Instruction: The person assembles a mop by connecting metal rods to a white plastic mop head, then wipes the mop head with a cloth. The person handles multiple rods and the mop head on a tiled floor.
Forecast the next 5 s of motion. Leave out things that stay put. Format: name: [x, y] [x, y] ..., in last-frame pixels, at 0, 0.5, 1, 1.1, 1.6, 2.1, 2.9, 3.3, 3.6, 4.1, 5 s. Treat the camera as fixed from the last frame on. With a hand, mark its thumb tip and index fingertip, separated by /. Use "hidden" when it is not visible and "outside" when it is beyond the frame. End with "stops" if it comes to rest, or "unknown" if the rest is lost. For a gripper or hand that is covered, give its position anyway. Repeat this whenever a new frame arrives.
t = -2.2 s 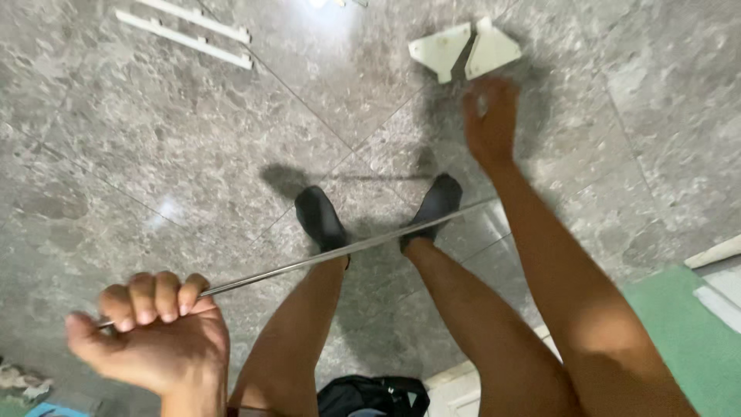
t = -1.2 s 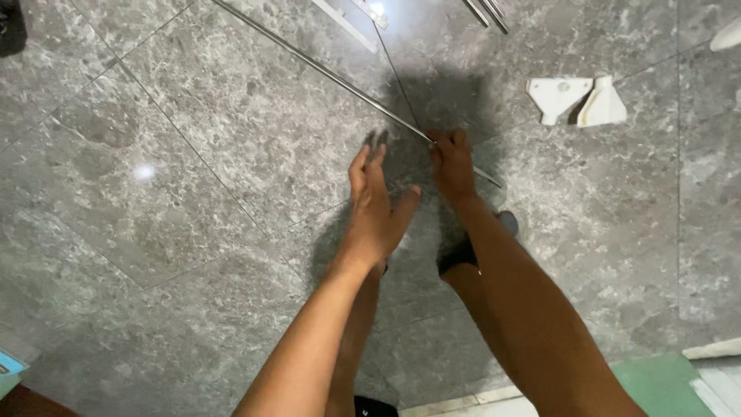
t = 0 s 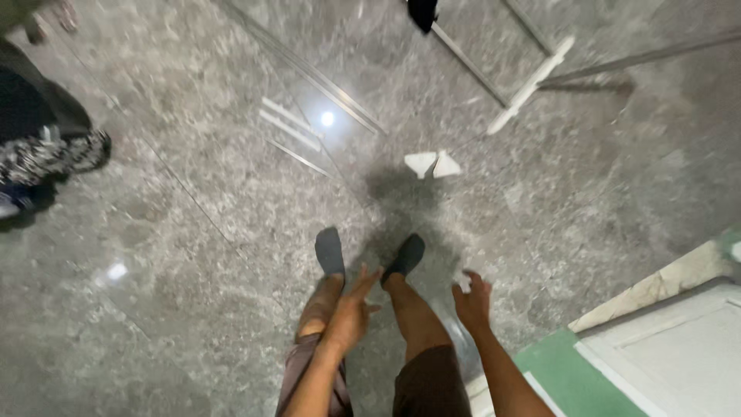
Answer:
thick steel tube: [648, 57] [648, 57] [648, 57] [648, 57] [648, 57] [648, 57] [662, 58] [650, 63] [649, 68] [642, 74] [634, 75]
left hand: [359, 310]/[377, 275] [342, 309]/[344, 301] [524, 312]/[512, 299] [591, 333]/[575, 318] [581, 279]/[566, 274] [730, 179]/[703, 180] outside outside [718, 49]/outside [699, 47]/[731, 38] [689, 44]/[719, 40]
right hand: [454, 288]/[465, 273] [533, 399]/[534, 382] [690, 409]/[682, 392] [731, 393]/[720, 376] outside outside outside outside [728, 41]/outside [709, 45]/outside [704, 69]/[735, 62]

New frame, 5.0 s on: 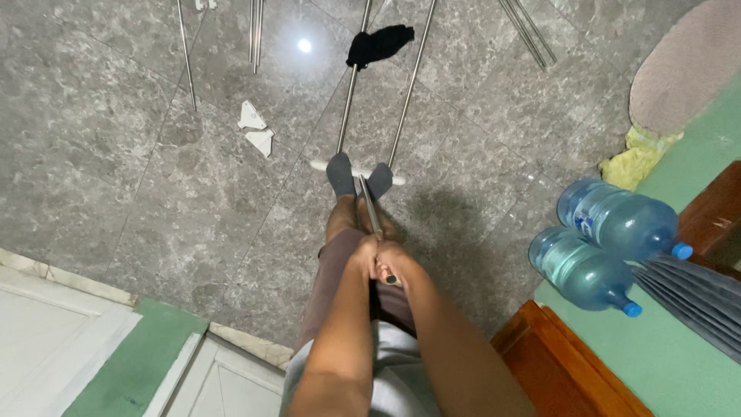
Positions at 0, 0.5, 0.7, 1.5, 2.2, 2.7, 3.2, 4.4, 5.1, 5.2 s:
thick steel tube: [375, 222] [375, 223] [375, 222] [377, 221] [377, 219] [377, 224] [380, 224] [379, 219] [373, 218] [364, 194]

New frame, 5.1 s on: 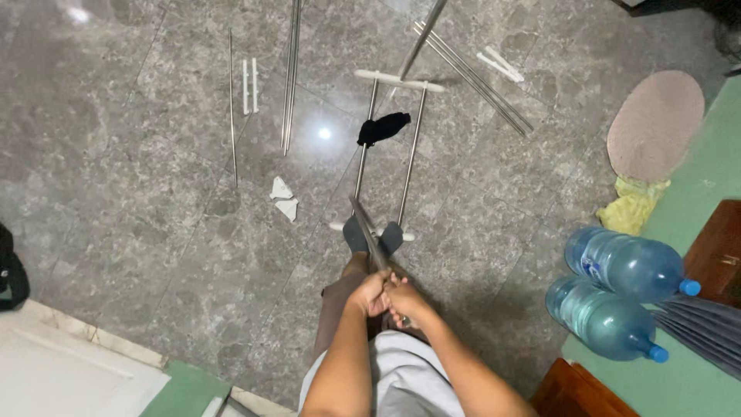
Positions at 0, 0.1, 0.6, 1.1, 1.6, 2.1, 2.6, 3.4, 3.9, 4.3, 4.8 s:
thick steel tube: [376, 251] [367, 231] [318, 160] [308, 135] [316, 140] [303, 129] stops
left hand: [389, 272]/[396, 284] [386, 253]/[392, 265] [338, 221]/[340, 225] [290, 222]/[293, 221] [306, 201]/[306, 197] [295, 200]/[292, 198] [343, 269]/[341, 255] [452, 221]/[444, 212] [486, 175]/[478, 172] [480, 104]/[475, 107] [466, 96]/[461, 97]
right hand: [387, 288]/[388, 301] [389, 276]/[386, 288] [342, 252]/[338, 256] [322, 216]/[319, 216] [316, 212]/[319, 213] [316, 207]/[321, 209] [386, 244]/[388, 249] [541, 249]/[534, 244] [558, 199]/[547, 193] [582, 89]/[568, 91] outside

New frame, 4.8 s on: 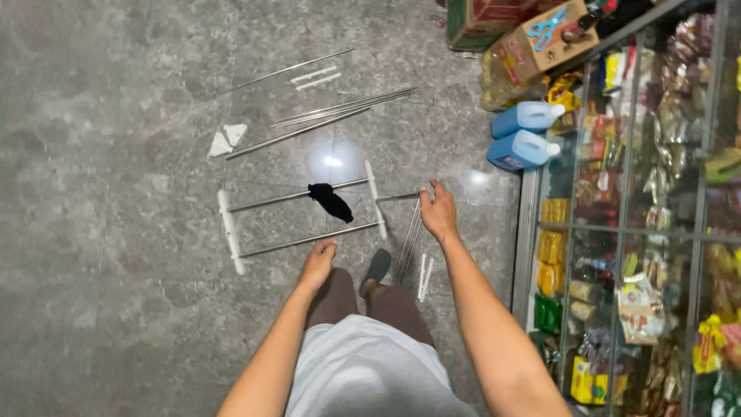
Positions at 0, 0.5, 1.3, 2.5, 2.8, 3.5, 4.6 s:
thick steel tube: [399, 197] [390, 210] [366, 249] [369, 251] [371, 250] [365, 252] [336, 250]
rack base with two steel bars and white plastic feet: [304, 218] [304, 218] [268, 242] stops
left hand: [335, 245]/[338, 244] [342, 273]/[344, 269] [346, 264]/[351, 264] [371, 250]/[386, 254] [369, 249]/[383, 252] [383, 252]/[395, 251] [362, 242]/[371, 238]
right hand: [425, 193]/[434, 183] [400, 211]/[410, 218] [359, 255]/[366, 265] [352, 260]/[331, 254] [350, 259]/[341, 260] [349, 258]/[331, 251] [377, 247]/[393, 249]

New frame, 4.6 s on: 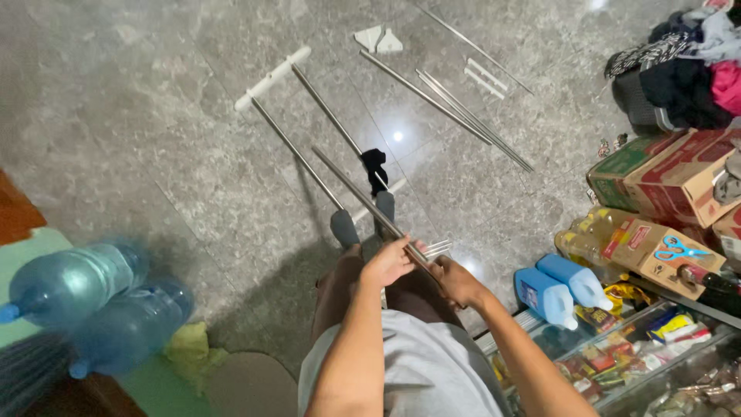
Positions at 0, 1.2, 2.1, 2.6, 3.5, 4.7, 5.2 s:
thick steel tube: [377, 215] [447, 91] [423, 101] [415, 99] [420, 101] stops
black cloth: [374, 169] [374, 169] [374, 169] [374, 165] [390, 163] [609, 166] hidden
left hand: [406, 235]/[414, 240] [472, 153]/[451, 148] [425, 134]/[413, 132] [389, 159]/[378, 157] [380, 162]/[378, 154] [644, 170]/[650, 164] [622, 137]/[627, 127]
right hand: [427, 258]/[433, 272] [499, 168]/[498, 160] [447, 126]/[446, 123] [441, 123]/[440, 114] [400, 144]/[391, 143] [639, 162]/[635, 158] [696, 121]/[697, 110]

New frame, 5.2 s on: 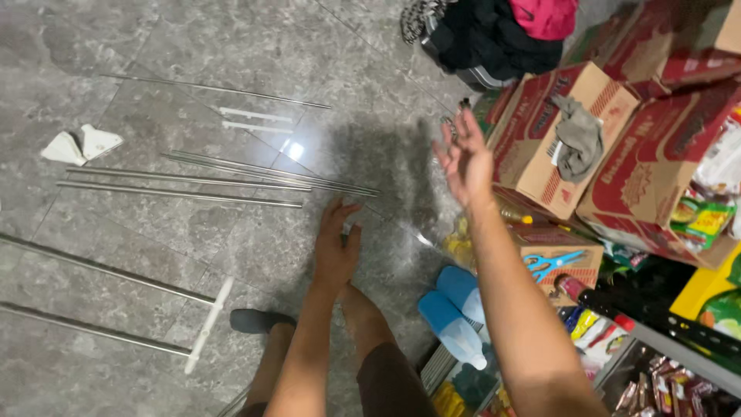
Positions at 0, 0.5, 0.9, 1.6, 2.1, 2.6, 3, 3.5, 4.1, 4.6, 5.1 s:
rack base with two steel bars and white plastic feet: [93, 298] [93, 298] [149, 323] [107, 316] [124, 329] outside outside outside outside outside outside
left hand: [355, 227]/[357, 207] [233, 326]/[221, 321] [231, 325]/[225, 327] [235, 316]/[237, 317] [215, 334]/[223, 335] outside outside unknown
right hand: [460, 141]/[465, 112] [259, 308]/[255, 296] [239, 295]/[227, 285] [235, 294]/[225, 283] [234, 300]/[225, 300] outside outside unknown

